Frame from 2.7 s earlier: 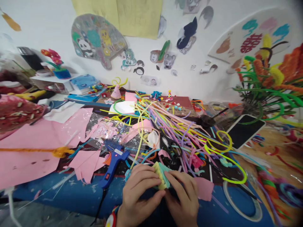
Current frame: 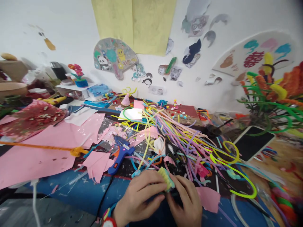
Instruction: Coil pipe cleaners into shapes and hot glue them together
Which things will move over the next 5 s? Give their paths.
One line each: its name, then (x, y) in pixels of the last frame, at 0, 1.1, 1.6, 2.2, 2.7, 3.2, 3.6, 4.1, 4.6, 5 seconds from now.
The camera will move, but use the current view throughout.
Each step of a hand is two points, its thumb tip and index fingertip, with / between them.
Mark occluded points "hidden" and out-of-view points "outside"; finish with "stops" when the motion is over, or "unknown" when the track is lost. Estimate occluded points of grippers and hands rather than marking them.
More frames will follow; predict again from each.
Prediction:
teal and yellow pipe cleaner wedge: (166, 179) (165, 181) (165, 182) (164, 181) (164, 180) (165, 182) (166, 184) (165, 185) (167, 186) (167, 183)
left hand: (161, 194)/(170, 188) (162, 192)/(166, 190) (161, 192)/(166, 191) (160, 190)/(165, 190) (160, 188)/(165, 191) (161, 191)/(165, 191) (159, 191)/(162, 190) (160, 189)/(166, 189) (158, 191)/(169, 187) (158, 201)/(169, 192)
right hand: (171, 186)/(170, 177) (172, 188)/(167, 182) (170, 190)/(167, 182) (171, 190)/(167, 182) (171, 190)/(166, 182) (171, 190)/(167, 183) (172, 190)/(169, 183) (173, 192)/(168, 183) (172, 193)/(168, 185) (174, 191)/(169, 182)

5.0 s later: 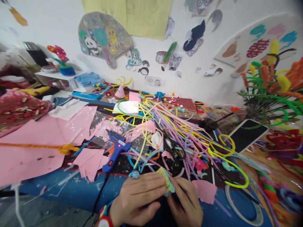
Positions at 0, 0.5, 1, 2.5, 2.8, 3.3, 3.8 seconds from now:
teal and yellow pipe cleaner wedge: (166, 181) (165, 180) (163, 178) (162, 179) (162, 182) (161, 183) (132, 211)
left hand: (157, 201)/(169, 192) (156, 199)/(167, 195) (155, 194)/(166, 192) (154, 191)/(160, 192) (158, 203)/(157, 175) (156, 199)/(159, 164) (131, 160)/(155, 150)
right hand: (173, 187)/(168, 179) (169, 188)/(168, 179) (170, 188)/(166, 178) (167, 188)/(161, 182) (171, 190)/(165, 184) (170, 192)/(164, 185) outside/(132, 220)

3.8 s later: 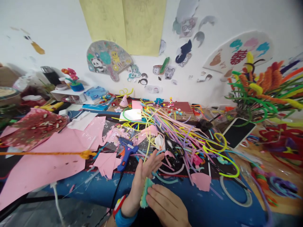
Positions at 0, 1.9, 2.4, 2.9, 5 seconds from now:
teal and yellow pipe cleaner wedge: (146, 192) (159, 183) stops
pale yellow pipe cleaner: (149, 143) (149, 143) (149, 143) (149, 143) (180, 214)
left hand: (141, 159)/(159, 150) (156, 189)/(161, 172) (138, 183)/(151, 165) (141, 162)/(144, 165) (174, 209)/(170, 216)

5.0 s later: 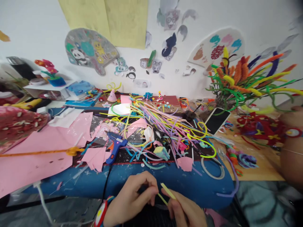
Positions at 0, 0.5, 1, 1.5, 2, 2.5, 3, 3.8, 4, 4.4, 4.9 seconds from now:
teal and yellow pipe cleaner wedge: (161, 153) (161, 153) (164, 153) (159, 161) (160, 162) (161, 161) (161, 160) (161, 161) (161, 162) (162, 166) (165, 166)
pale yellow pipe cleaner: (165, 191) (156, 201) (154, 195) (158, 192) (163, 192) (163, 190) (163, 189) (163, 189) (163, 190) (164, 189) (175, 184)
left hand: (158, 186)/(156, 193) (160, 176)/(159, 181) (161, 158)/(166, 153) (159, 168)/(162, 164) (158, 169)/(159, 160) (160, 169)/(159, 161) (161, 169)/(162, 162) (160, 170)/(160, 165) (160, 170)/(159, 166) (159, 177)/(160, 171) (167, 179)/(169, 165)
right hand: (172, 200)/(160, 189) (166, 189)/(160, 178) (172, 167)/(169, 164) (168, 170)/(164, 169) (168, 166)/(163, 165) (167, 166)/(162, 166) (168, 169)/(160, 164) (167, 170)/(165, 169) (167, 170)/(165, 170) (167, 179)/(165, 178) (178, 174)/(174, 175)

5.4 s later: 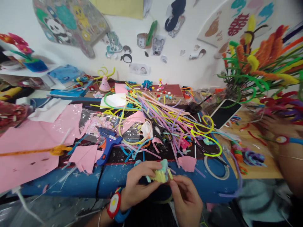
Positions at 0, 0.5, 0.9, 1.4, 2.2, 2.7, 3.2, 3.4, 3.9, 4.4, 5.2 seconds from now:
teal and yellow pipe cleaner wedge: (162, 172) (157, 172) (155, 173) (154, 174) (160, 171) (156, 165) (154, 168) stops
pale yellow pipe cleaner: (170, 178) (159, 183) (156, 184) (157, 187) (162, 198) (156, 196) (156, 177) (154, 178) (154, 179) (153, 181) (154, 182)
left hand: (160, 180)/(157, 179) (153, 184)/(145, 185) (151, 183)/(146, 181) (147, 188)/(149, 189) (116, 158)/(122, 151) (147, 172)/(161, 166) (149, 176)/(152, 171) (149, 178)/(153, 173) (145, 176)/(152, 177) (145, 177)/(150, 181) (145, 178)/(151, 179)
right hand: (172, 183)/(171, 180) (164, 190)/(161, 186) (162, 191)/(158, 185) (164, 191)/(159, 190) (169, 167)/(167, 172) (165, 167)/(160, 165) (162, 182)/(157, 177) (161, 183)/(156, 178) (160, 185)/(156, 181) (160, 187)/(156, 186) (160, 186)/(157, 186)

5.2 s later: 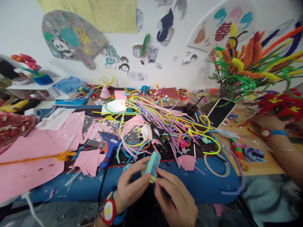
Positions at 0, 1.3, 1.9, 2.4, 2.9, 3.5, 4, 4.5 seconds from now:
teal and yellow pipe cleaner wedge: (152, 166) (150, 155) stops
pale yellow pipe cleaner: (153, 179) (153, 174) (152, 194) (155, 185) (152, 184) (153, 190) (153, 188) (154, 187)
left hand: (145, 177)/(150, 176) (153, 174)/(151, 178) (152, 195)/(149, 199) (150, 187)/(153, 186) (145, 183)/(150, 186) (154, 190)/(153, 191) (157, 189)/(153, 192) (156, 185)/(154, 188)
right hand: (159, 183)/(156, 182) (156, 180)/(152, 184) (159, 193)/(154, 191) (162, 185)/(158, 187) (158, 183)/(155, 188) (161, 186)/(153, 188) (162, 185)/(156, 187) (160, 183)/(158, 185)

